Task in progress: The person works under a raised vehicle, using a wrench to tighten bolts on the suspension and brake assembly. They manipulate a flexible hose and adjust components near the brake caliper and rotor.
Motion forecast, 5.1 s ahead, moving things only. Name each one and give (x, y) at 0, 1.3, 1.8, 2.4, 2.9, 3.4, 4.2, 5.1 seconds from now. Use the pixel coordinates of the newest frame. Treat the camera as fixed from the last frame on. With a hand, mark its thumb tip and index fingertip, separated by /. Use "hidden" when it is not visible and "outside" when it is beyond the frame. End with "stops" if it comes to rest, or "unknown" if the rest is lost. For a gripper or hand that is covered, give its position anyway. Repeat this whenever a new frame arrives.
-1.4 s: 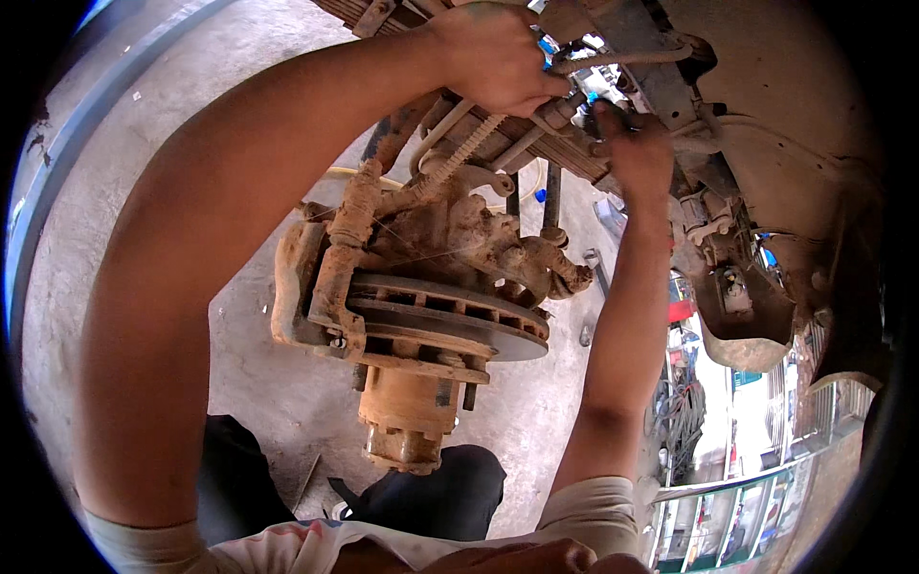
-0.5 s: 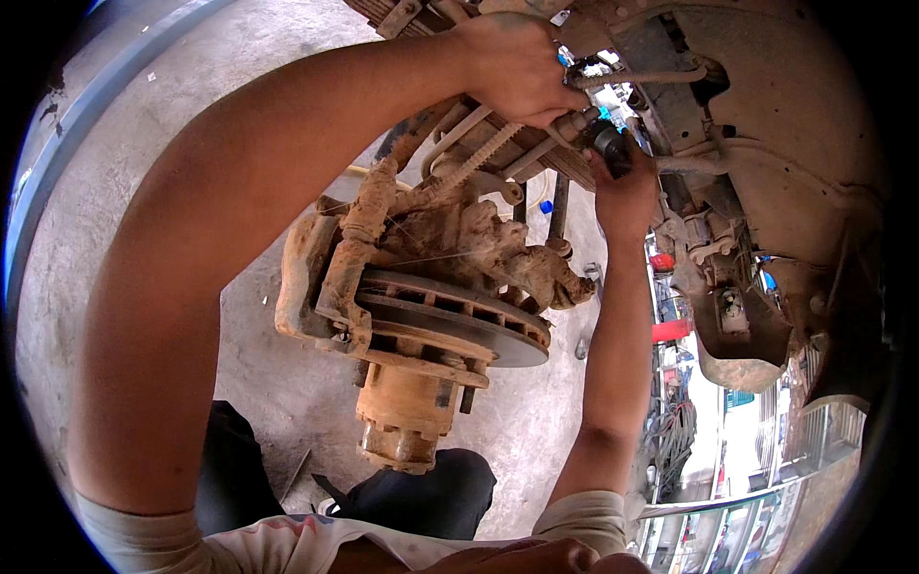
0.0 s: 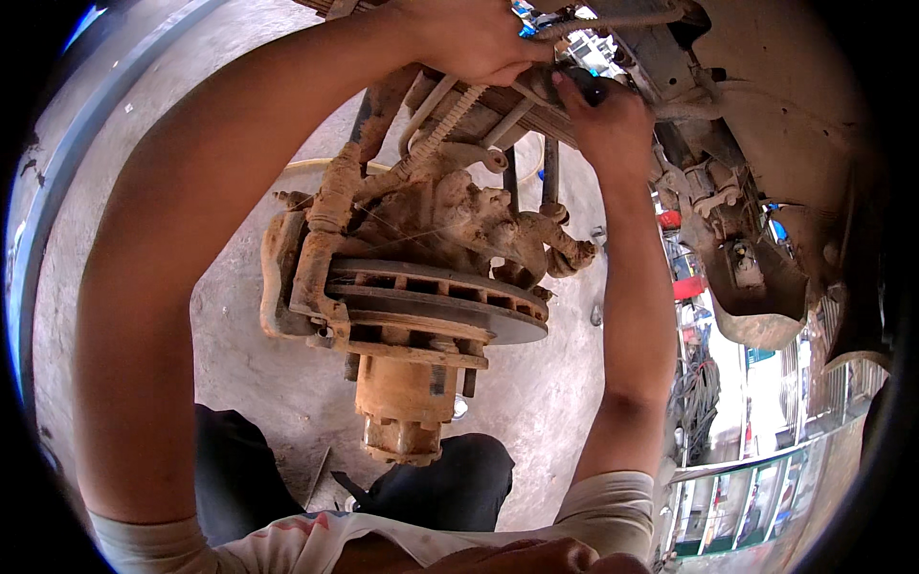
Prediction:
black cylindrical wrench socket: (580, 86) (581, 86) (587, 86) (588, 88) (581, 85) (583, 92) (588, 87) (645, 162)
left hand: (514, 58)/(512, 38) (522, 66)/(529, 49) (520, 66)/(524, 49) (522, 69)/(530, 52) (519, 67)/(525, 49) (511, 66)/(525, 49) (506, 66)/(515, 49) (462, 44)/(496, 24)
right hand: (559, 77)/(582, 88) (556, 76)/(585, 66) (567, 80)/(592, 70) (560, 89)/(584, 66) (557, 85)/(581, 68) (570, 83)/(590, 79) (585, 72)/(598, 79) (647, 160)/(660, 146)

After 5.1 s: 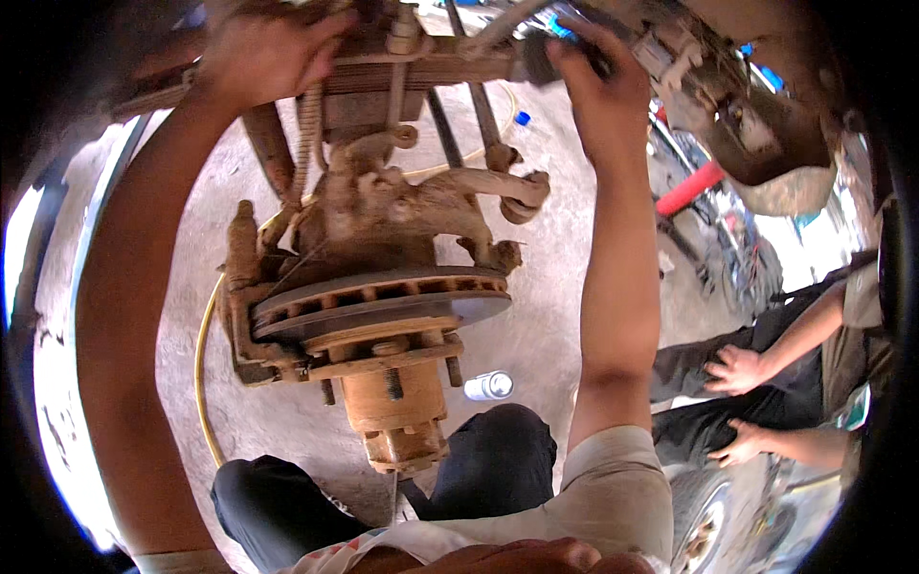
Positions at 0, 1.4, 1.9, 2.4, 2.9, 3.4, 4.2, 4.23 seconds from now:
black cylindrical wrench socket: (557, 57) (496, 115) (643, 195) outside outside outside stops
left hand: (317, 51)/(340, 14) (238, 36)/(258, 2) (341, 48)/(364, 16) (356, 45)/(357, 25) stops
right hand: (554, 54)/(568, 33) (489, 101)/(501, 83) (666, 198)/(649, 182) outside outside outside outside outside

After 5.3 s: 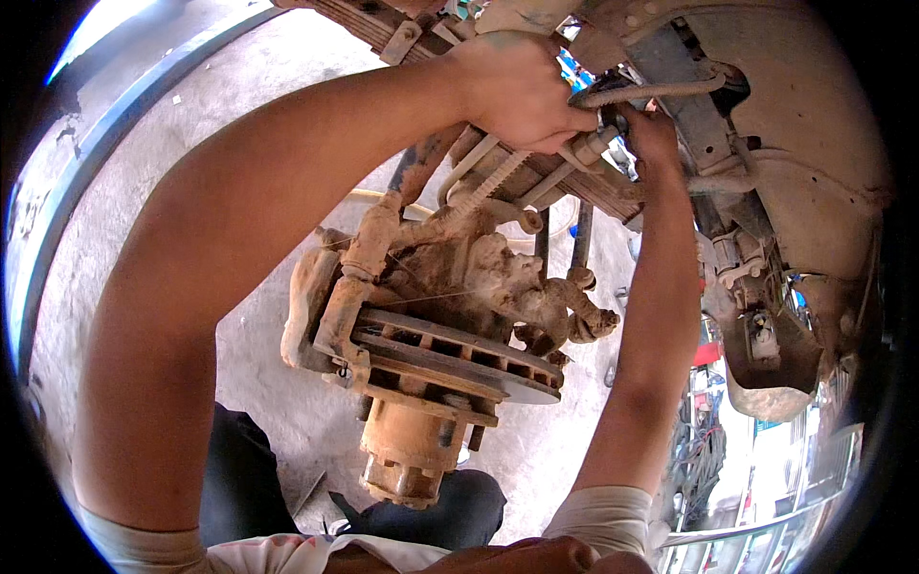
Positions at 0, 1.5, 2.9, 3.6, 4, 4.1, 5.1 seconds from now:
black cylindrical wrench socket: (616, 118) (616, 113) (609, 108) (604, 79) (604, 84) (606, 77) hidden
left hand: (555, 129)/(570, 115) (561, 131)/(570, 113) (545, 126)/(558, 113) (552, 128)/(568, 116) (562, 135)/(576, 115) (563, 132)/(575, 114) (576, 131)/(587, 111)
right hand: (616, 96)/(622, 114) (609, 98)/(620, 115) (609, 94)/(618, 111) (585, 94)/(592, 71) (592, 96)/(597, 74) (592, 93)/(596, 73) (593, 98)/(591, 61)

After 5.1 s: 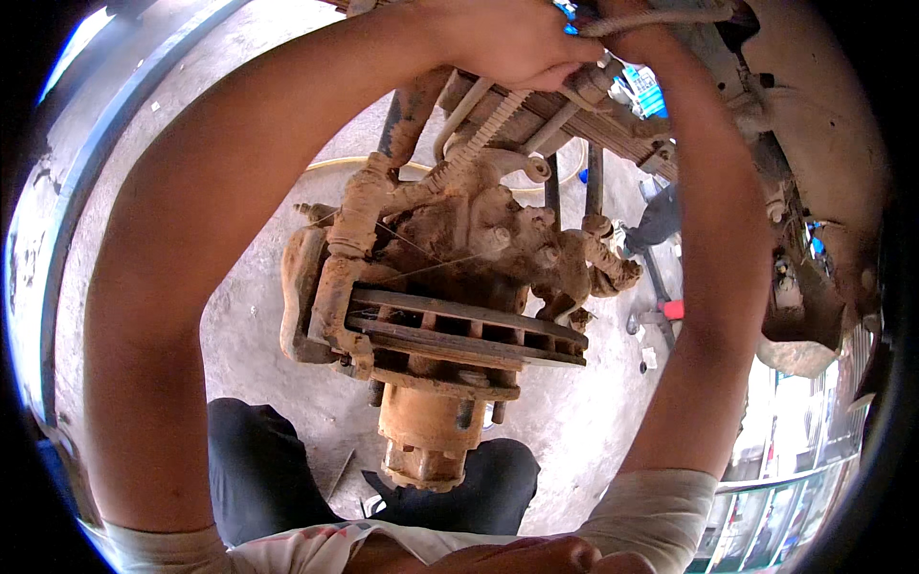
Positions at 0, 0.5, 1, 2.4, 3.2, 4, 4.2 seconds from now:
black cylindrical wrench socket: hidden hidden hidden (581, 51) (601, 51) (601, 51) (587, 49)
left hand: (561, 63)/(570, 41) (543, 57)/(560, 35) (537, 52)/(535, 33) (495, 50)/(529, 41) (513, 62)/(548, 51) stops
right hand: (575, 30)/outside (567, 26)/(561, 2) (581, 28)/(581, 16) (573, 53)/(593, 61) (590, 61)/(607, 47) (589, 54)/(603, 47) (583, 54)/(599, 62)

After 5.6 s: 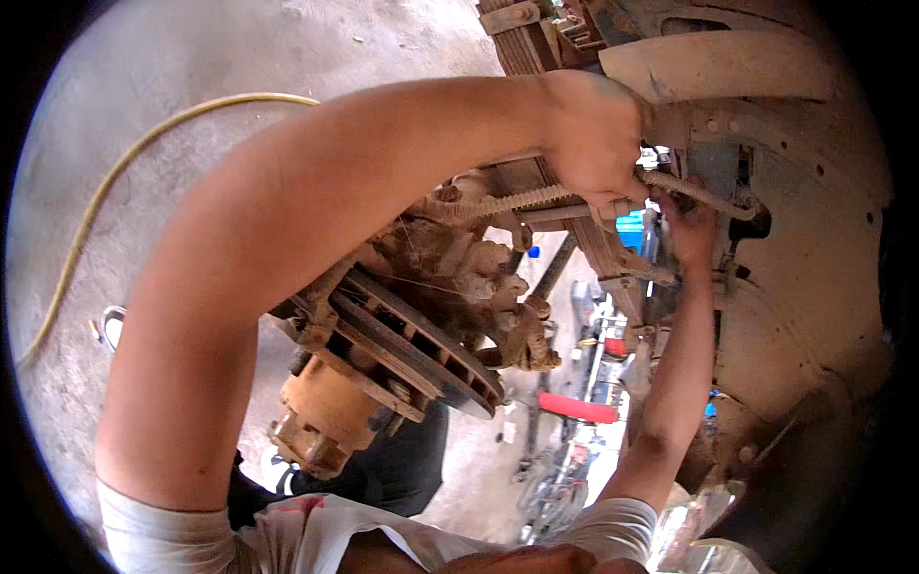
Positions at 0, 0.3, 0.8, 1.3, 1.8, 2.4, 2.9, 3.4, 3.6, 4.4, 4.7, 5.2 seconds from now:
left hand: (612, 191)/(619, 176) (616, 193)/(625, 174) (624, 199)/(631, 177) (620, 193)/(621, 162) (619, 198)/(616, 168) (619, 199)/(616, 169) (625, 195)/(629, 175) (623, 205)/(639, 193) (604, 187)/(623, 175) (600, 191)/(618, 177) (599, 193)/(608, 168) (598, 185)/(615, 172)
right hand: (654, 190)/(667, 178) (637, 182)/(649, 155) (638, 197)/(658, 171) (643, 179)/(663, 151) (641, 199)/(662, 178) (651, 202)/(663, 170) (654, 190)/(665, 161) (635, 192)/(662, 160) (635, 190)/(660, 161) (639, 201)/(659, 170) (636, 204)/(657, 174) (643, 206)/(660, 180)

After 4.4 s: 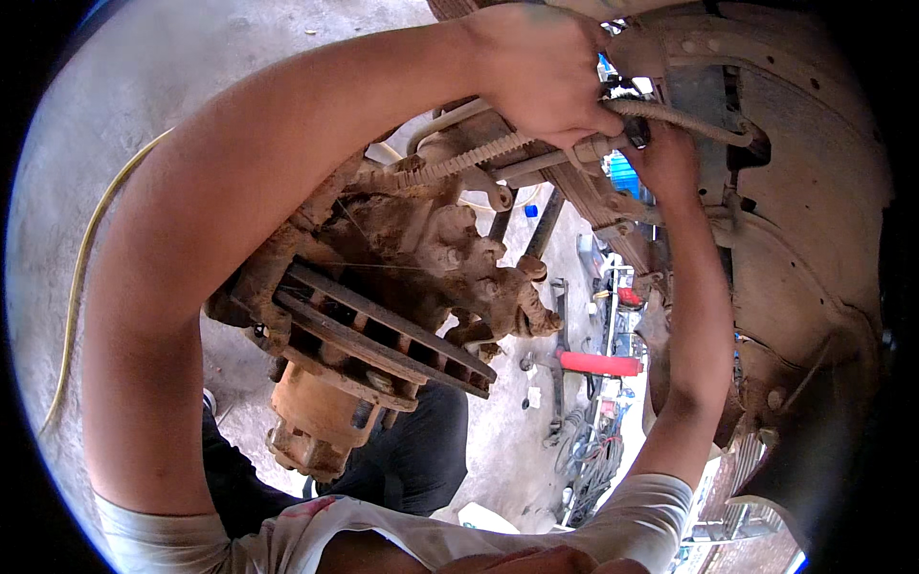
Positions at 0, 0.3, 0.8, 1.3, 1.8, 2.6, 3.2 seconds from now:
black cylindrical wrench socket: (636, 131) (635, 132) (636, 129) (636, 119) (623, 89) (616, 64) (598, 67)
left hand: (570, 132)/(588, 112) (569, 133)/(575, 105) (568, 125)/(584, 108) (582, 139)/(604, 125) (553, 128)/(572, 111) stops
right hand: (622, 139)/(639, 103) (620, 143)/(637, 108) (628, 144)/(642, 114) (624, 125)/(639, 110) (612, 100)/(631, 72) (600, 57)/(618, 55) (593, 52)/(608, 63)

